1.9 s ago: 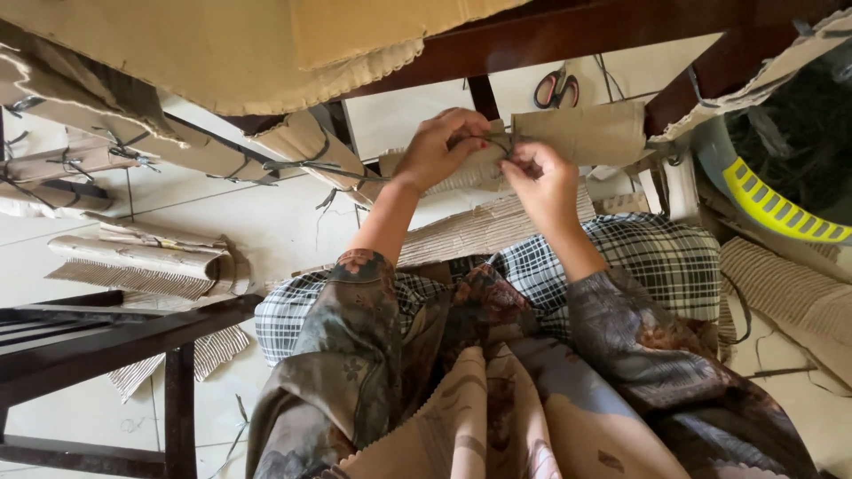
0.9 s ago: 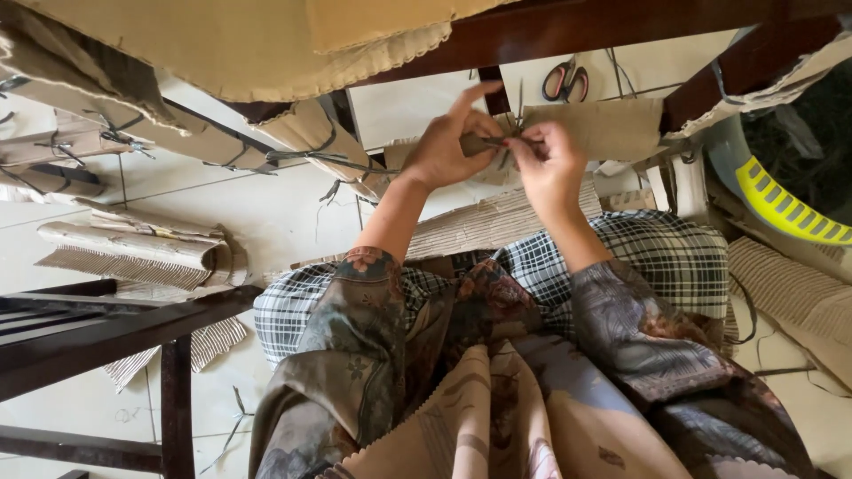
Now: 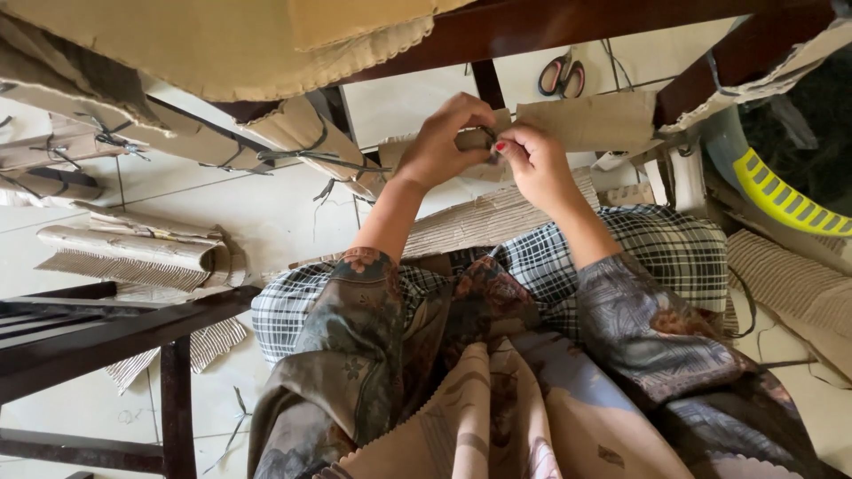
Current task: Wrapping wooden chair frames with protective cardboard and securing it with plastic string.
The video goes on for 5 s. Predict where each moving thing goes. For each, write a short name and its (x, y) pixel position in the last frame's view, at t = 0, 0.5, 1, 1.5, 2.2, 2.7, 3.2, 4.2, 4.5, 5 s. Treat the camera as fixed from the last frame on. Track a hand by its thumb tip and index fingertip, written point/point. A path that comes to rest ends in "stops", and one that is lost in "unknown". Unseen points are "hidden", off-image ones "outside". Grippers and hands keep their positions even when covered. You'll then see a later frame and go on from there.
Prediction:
left hand: (488, 151)/(493, 120) (490, 127)/(495, 124) (498, 149)/(502, 124) (462, 117)/(471, 117) (460, 110)/(472, 115) (463, 132)/(445, 126) (478, 131)/(458, 98) (491, 148)/(492, 142) (487, 145)/(490, 139) (484, 144)/(486, 141)
right hand: (493, 141)/(490, 147) (495, 128)/(494, 137) (499, 127)/(497, 132) (515, 156)/(510, 157) (494, 191)/(498, 202) (486, 175)/(485, 184) (490, 178)/(488, 189) (499, 131)/(486, 135) (516, 129)/(528, 108) (564, 120)/(563, 109)

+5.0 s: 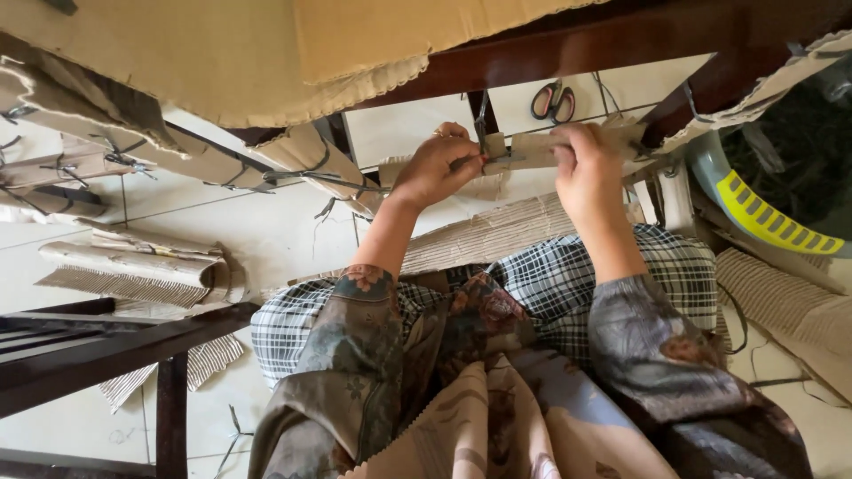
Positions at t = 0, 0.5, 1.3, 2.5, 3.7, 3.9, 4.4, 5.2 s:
folded brown cardboard piece: (575, 146) (576, 149) (576, 149) (576, 149) (576, 149) (576, 149) (570, 153) (557, 143)
left hand: (479, 164)/(481, 162) (481, 163)/(479, 162) (476, 174)/(466, 100) (480, 164)/(456, 97) (463, 154)/(457, 114) (462, 148)/(458, 121) (460, 155)/(459, 118) (475, 160)/(500, 133)
right hand: (555, 143)/(554, 133) (519, 156)/(512, 154) (490, 165)/(484, 154) (493, 163)/(482, 152) (496, 170)/(494, 171) (498, 180)/(494, 185) (559, 164)/(579, 127) (567, 132)/(574, 110)

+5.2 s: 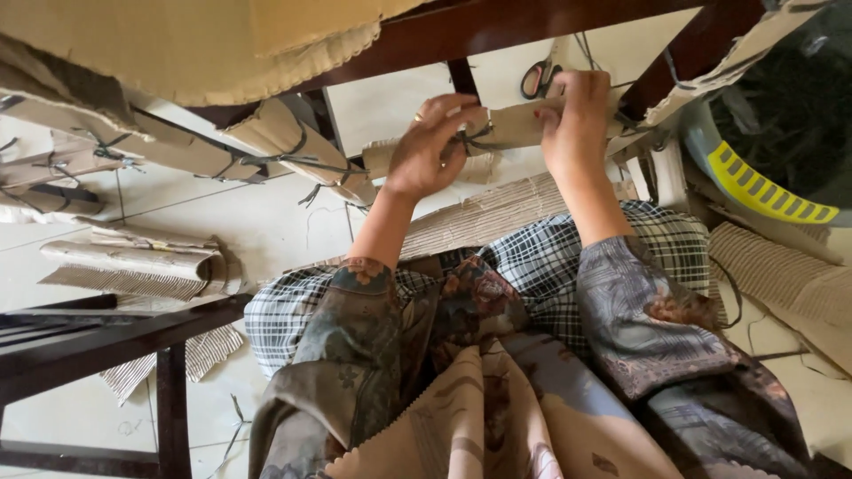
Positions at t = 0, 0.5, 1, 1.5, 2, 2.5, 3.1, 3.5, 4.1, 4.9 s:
gray basin with yellow handles: (783, 126) (783, 126) (783, 126) (783, 126) (783, 126) (789, 124) (802, 150) stops
bunch of dark plastic strings: hidden hidden hidden hidden hidden hidden hidden (724, 147) (559, 242) (474, 247)
left hand: (458, 142)/(481, 113) (500, 143)/(514, 121) (507, 137)/(506, 134) (526, 263)/(537, 228) (679, 259)/(714, 235) (763, 204)/(801, 192) (780, 224)/(780, 221) (769, 205)/(772, 171) (586, 222)/(578, 206) (425, 234)/(446, 237)
right hand: (553, 110)/(558, 87) (540, 112)/(543, 119) (550, 135)/(542, 124) (545, 229)/(540, 218) (670, 234)/(668, 198) (718, 226)/(744, 190) (716, 164)/(708, 146) (780, 143)/(803, 124) (564, 229)/(563, 229) (516, 238)/(480, 221)

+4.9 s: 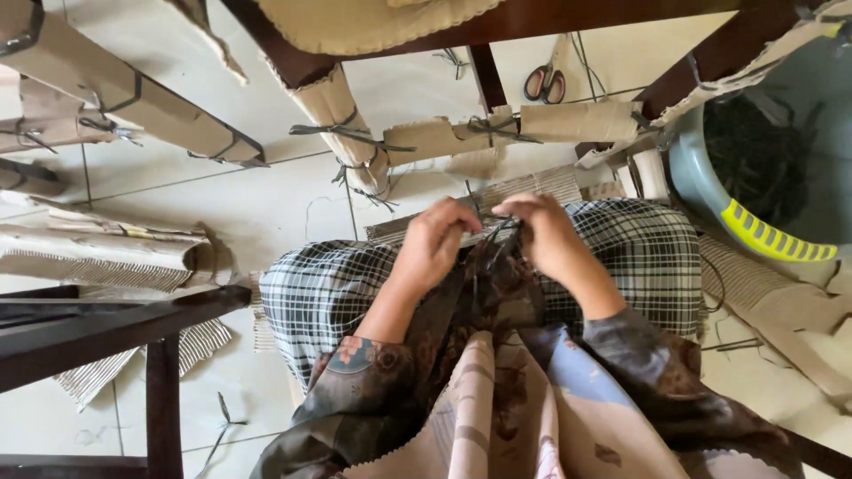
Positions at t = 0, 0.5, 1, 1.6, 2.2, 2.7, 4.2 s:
bunch of dark plastic strings: (490, 242) (444, 251) (434, 199) stops
dark plastic string: hidden (463, 197) (412, 149) (411, 167) (422, 160) (417, 152) (406, 159)
left hand: (456, 225)/(479, 227) (453, 230)/(475, 227) (440, 201)/(446, 187) (434, 199)/(413, 195) (451, 181)/(432, 169) (433, 164)/(435, 169) (394, 195)/(406, 164)
right hand: (533, 233)/(500, 216) (454, 168)/(449, 176) (392, 134)/(412, 81) (402, 141)/(411, 142) (402, 130)/(420, 146) (422, 135)/(400, 128) (430, 175)/(421, 178)

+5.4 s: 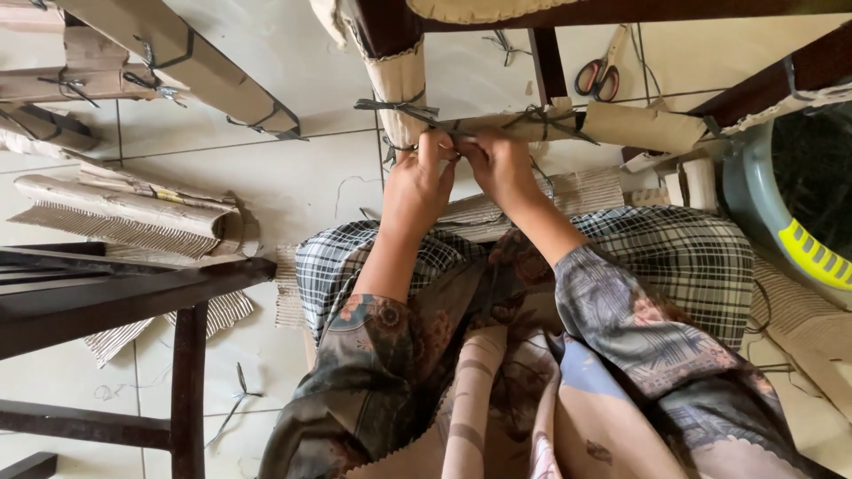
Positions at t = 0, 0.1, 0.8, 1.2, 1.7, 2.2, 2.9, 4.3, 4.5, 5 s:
dark plastic string: (454, 144) (451, 143) (453, 149) (458, 143) (466, 152) (478, 130) (462, 132) stops
left hand: (452, 167)/(448, 148) (449, 160)/(445, 145) (431, 155)/(444, 165) (443, 136)/(465, 153) (463, 126)/(483, 117) (466, 144)/(474, 138) (458, 152)/(448, 101) (452, 174)/(454, 167) (478, 240)/(463, 209) (496, 262)/(501, 243)
right hand: (451, 143)/(456, 141) (455, 149)/(452, 147) (465, 154)/(462, 157) (458, 168)/(452, 172) (470, 182)/(469, 185) (487, 132)/(497, 92) (473, 135)/(466, 127) (492, 105)/(475, 111) (524, 159)/(517, 136) (502, 233)/(515, 223)

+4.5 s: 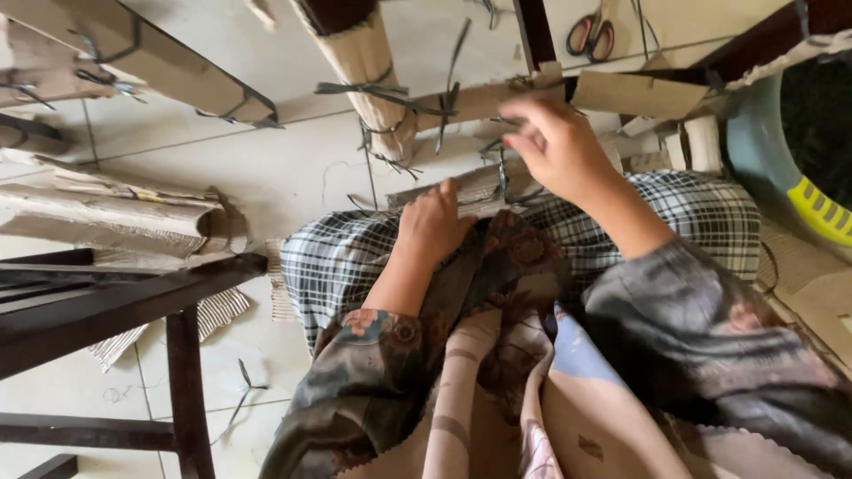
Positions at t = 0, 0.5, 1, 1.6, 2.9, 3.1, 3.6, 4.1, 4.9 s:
folded brown cardboard piece: (639, 94) (639, 94) (639, 94) (639, 94) (658, 91) (659, 93) (644, 99) (659, 94) (656, 93)
bunch of dark plastic strings: (501, 173) (515, 173) (522, 186) (534, 209) (604, 174) stops
dark plastic string: hidden hidden hidden (524, 186) (668, 80) (664, 81) (641, 110) (664, 111) (693, 115)
left hand: (470, 223)/(452, 192) (490, 243)/(495, 223) (490, 244)/(491, 221) (507, 204)/(531, 169) (640, 83)/(674, 67) (637, 91)/(660, 74) (673, 102)/(636, 93) (664, 108)/(685, 57) (688, 136)/(699, 120)
right hand: (510, 136)/(500, 112) (496, 213)/(508, 200) (518, 204)/(519, 214) (526, 201)/(517, 199) (667, 75)/(667, 77) (664, 78)/(666, 83) (595, 143)/(617, 133) (653, 146)/(639, 150) (708, 114)/(692, 132)

